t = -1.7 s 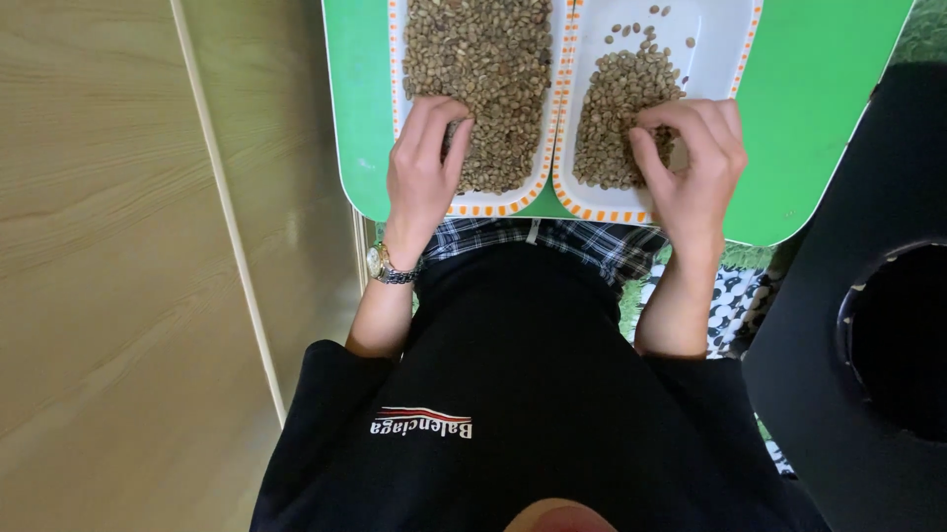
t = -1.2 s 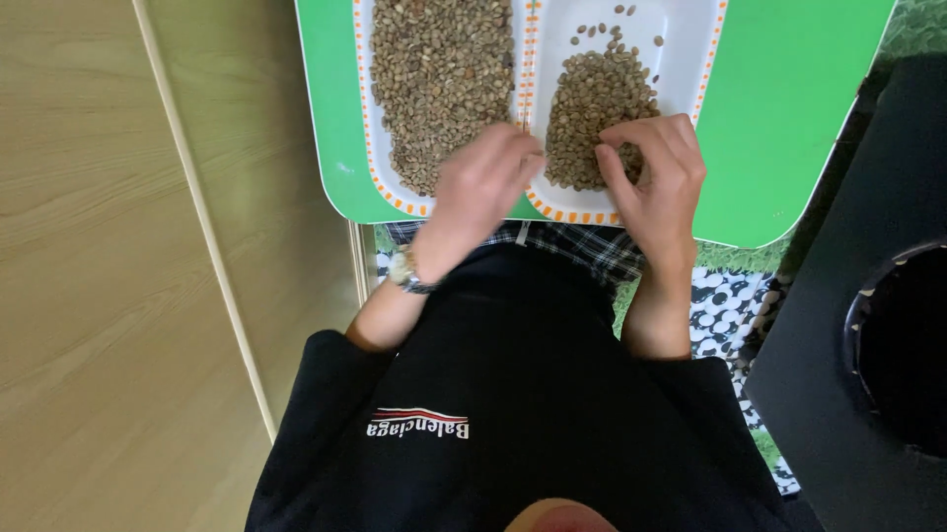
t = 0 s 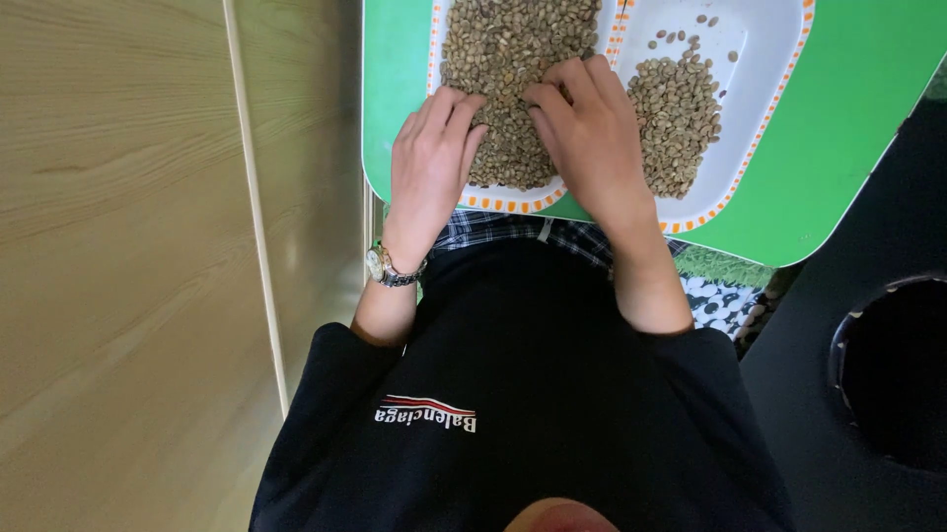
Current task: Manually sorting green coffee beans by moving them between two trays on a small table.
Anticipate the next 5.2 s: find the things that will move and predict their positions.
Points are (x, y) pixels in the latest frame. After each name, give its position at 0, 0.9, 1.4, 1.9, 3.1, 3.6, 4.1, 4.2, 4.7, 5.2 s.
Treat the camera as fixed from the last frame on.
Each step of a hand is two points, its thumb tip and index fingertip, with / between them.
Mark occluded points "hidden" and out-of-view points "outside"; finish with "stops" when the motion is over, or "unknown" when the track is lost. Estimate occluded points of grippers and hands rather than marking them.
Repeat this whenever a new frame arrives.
left hand: (481, 126)/(479, 100) (483, 115)/(481, 106) (604, 164)/(602, 158) (634, 172)/(638, 150) (544, 155)/(537, 133) (554, 180)/(543, 151) (547, 177)/(544, 151) (544, 174)/(541, 153) (543, 166)/(537, 159) (550, 163)/(546, 162)
right hand: (533, 104)/(530, 91) (682, 132)/(688, 126) (647, 177)/(655, 175) (639, 183)/(645, 164) (669, 169)/(686, 150) (571, 192)/(591, 167) (566, 174)/(570, 163) (562, 171)/(564, 160) (547, 170)/(558, 154) (553, 161)/(565, 154)

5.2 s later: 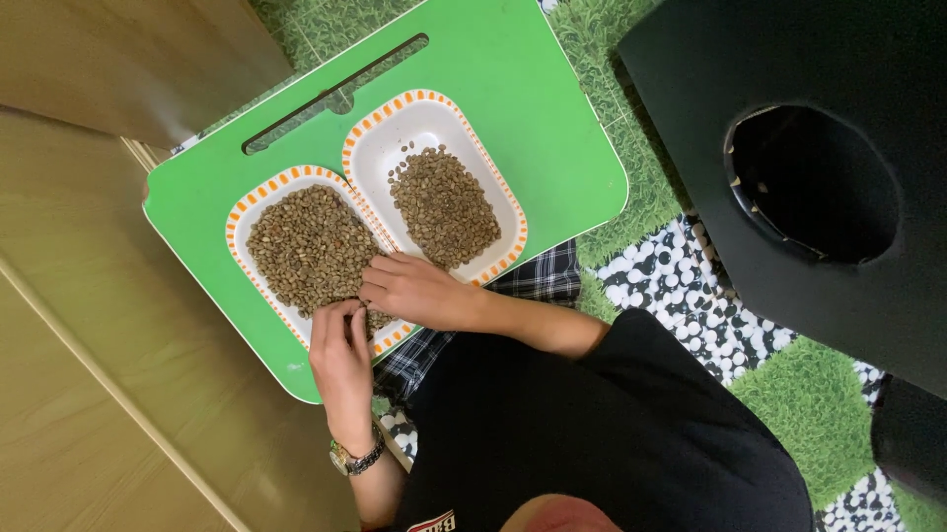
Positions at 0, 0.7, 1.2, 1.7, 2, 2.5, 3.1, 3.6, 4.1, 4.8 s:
left hand: (362, 307)/(361, 308) (351, 309)/(350, 304) (368, 283)/(368, 276) (398, 251)/(395, 245) (416, 231)/(417, 229) (387, 241)/(377, 242) (325, 276)/(267, 250) (326, 276)/(285, 239) (286, 310)/(269, 271) (276, 319)/(264, 278)
right hand: (366, 302)/(371, 292) (359, 304)/(362, 293) (385, 267)/(367, 264) (427, 227)/(412, 220) (446, 213)/(447, 209) (452, 213)/(452, 205) (318, 305)/(302, 237) (321, 277)/(307, 264) (322, 272)/(282, 261) (324, 263)/(273, 268)

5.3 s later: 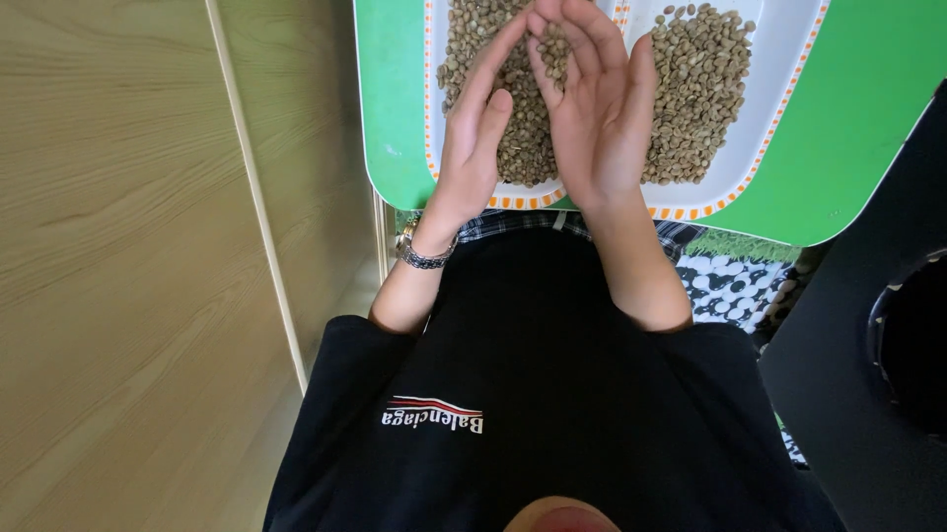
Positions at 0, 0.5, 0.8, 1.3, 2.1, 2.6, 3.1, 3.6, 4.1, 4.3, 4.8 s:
handful of green coffee beans: (553, 52) (562, 49) (528, 75) (531, 77) (675, 99) (659, 101) (659, 98) (682, 81) (662, 88) (636, 88) (636, 100)
left hand: (512, 95)/(518, 27) (504, 84)/(517, 14) (472, 64)/(503, 5) (491, 64)/(532, 9) (654, 53)/(728, 31) (623, 56)/(719, 18) (636, 58)/(715, 19) (671, 29)/outside (653, 39)/(711, 10) (618, 44)/(670, 12) (615, 56)/(681, 22)
right hand: (645, 46)/(560, 6) (657, 47)/(571, 9) (610, 90)/(531, 33) (647, 126)/(550, 48) (808, 177)/(764, 105) (645, 132)/(672, 119) (670, 129)/(685, 119) (718, 108)/(748, 90) (709, 116)/(725, 109) (680, 117)/(692, 114) (656, 132)/(675, 117)

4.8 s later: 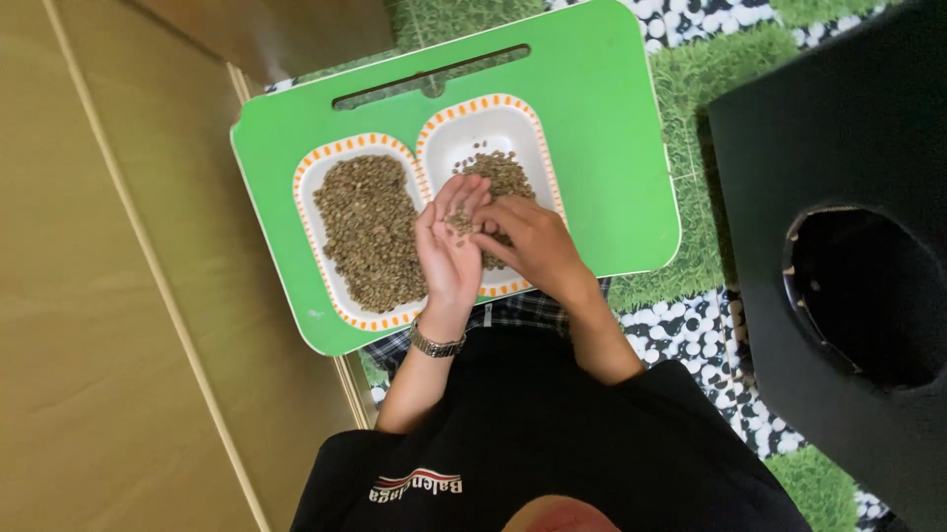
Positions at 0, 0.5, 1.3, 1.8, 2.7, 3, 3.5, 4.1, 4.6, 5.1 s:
handful of green coffee beans: (459, 223) (460, 228) (433, 241) (424, 242) (437, 246) (432, 242) (436, 244) (436, 244) (438, 245) (430, 243)
left hand: (430, 206)/(460, 174) (436, 211)/(464, 183) (410, 224)/(444, 198) (399, 224)/(426, 196) (413, 226)/(444, 201) (406, 222)/(436, 197) (412, 225)/(445, 199) (411, 227)/(442, 202) (419, 227)/(451, 200) (407, 227)/(437, 198)
right hand: (476, 236)/(479, 224) (470, 233)/(470, 229) (440, 251)/(445, 242) (470, 236)/(472, 229) (445, 250)/(444, 246) (471, 237)/(474, 231) (448, 254)/(444, 245) (460, 250)/(460, 243) (451, 256)/(452, 247) (469, 252)/(472, 245)

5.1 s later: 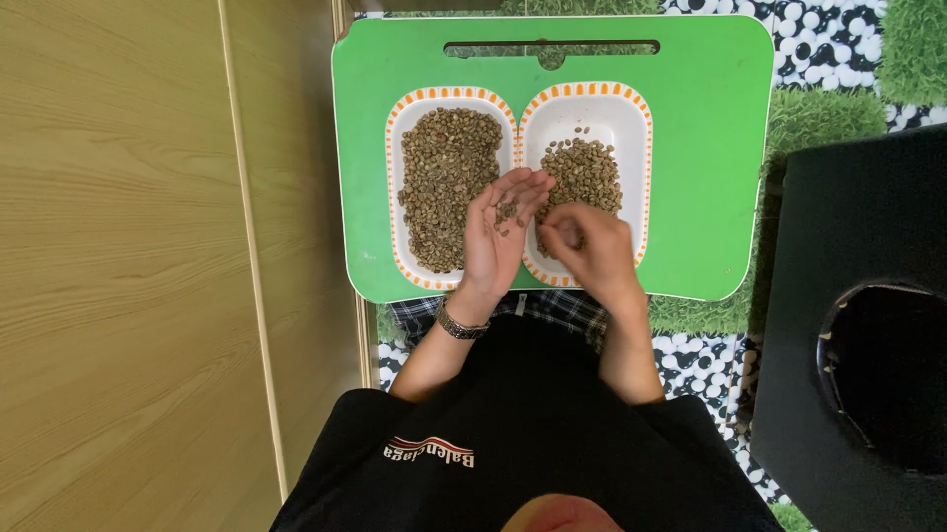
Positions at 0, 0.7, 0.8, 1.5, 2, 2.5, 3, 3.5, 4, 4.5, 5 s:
handful of green coffee beans: (506, 211) (518, 213) (519, 212) (518, 215) (519, 214) (522, 216) (516, 211) (523, 216) stops
left hand: (488, 188)/(528, 167) (501, 190)/(541, 172) (503, 191)/(543, 172) (502, 191)/(541, 172) (503, 190)/(545, 170) (507, 196)/(552, 179) (499, 188)/(542, 171) (510, 198)/(552, 179) (504, 192)/(547, 175) (513, 192)/(559, 176) (518, 200)/(561, 183)
right hand: (542, 232)/(548, 225) (525, 235)/(535, 229) (525, 235)/(536, 228) (537, 232)/(538, 226) (554, 230)/(558, 220) (523, 235)/(529, 226) (535, 229)/(549, 215) (524, 227)/(534, 219) (558, 221)/(560, 217) (556, 229)/(566, 216) (531, 224)/(537, 219)

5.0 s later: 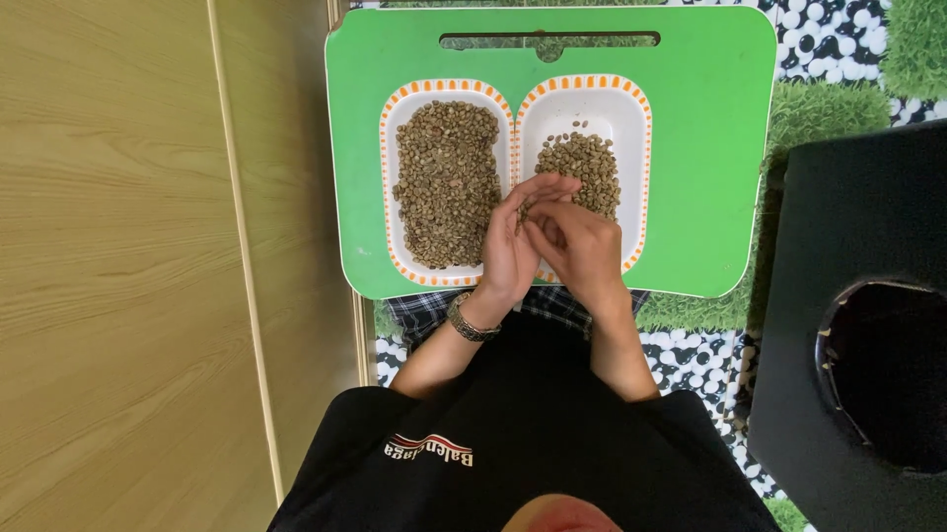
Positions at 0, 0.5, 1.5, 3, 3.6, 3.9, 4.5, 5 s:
right hand: (529, 218)/(535, 213) (564, 207)/(573, 193) (542, 214)/(542, 209) (548, 216)/(554, 210) (541, 221)/(548, 202) (529, 222)/(529, 210) (555, 216)/(554, 210) (557, 214)/(555, 205)

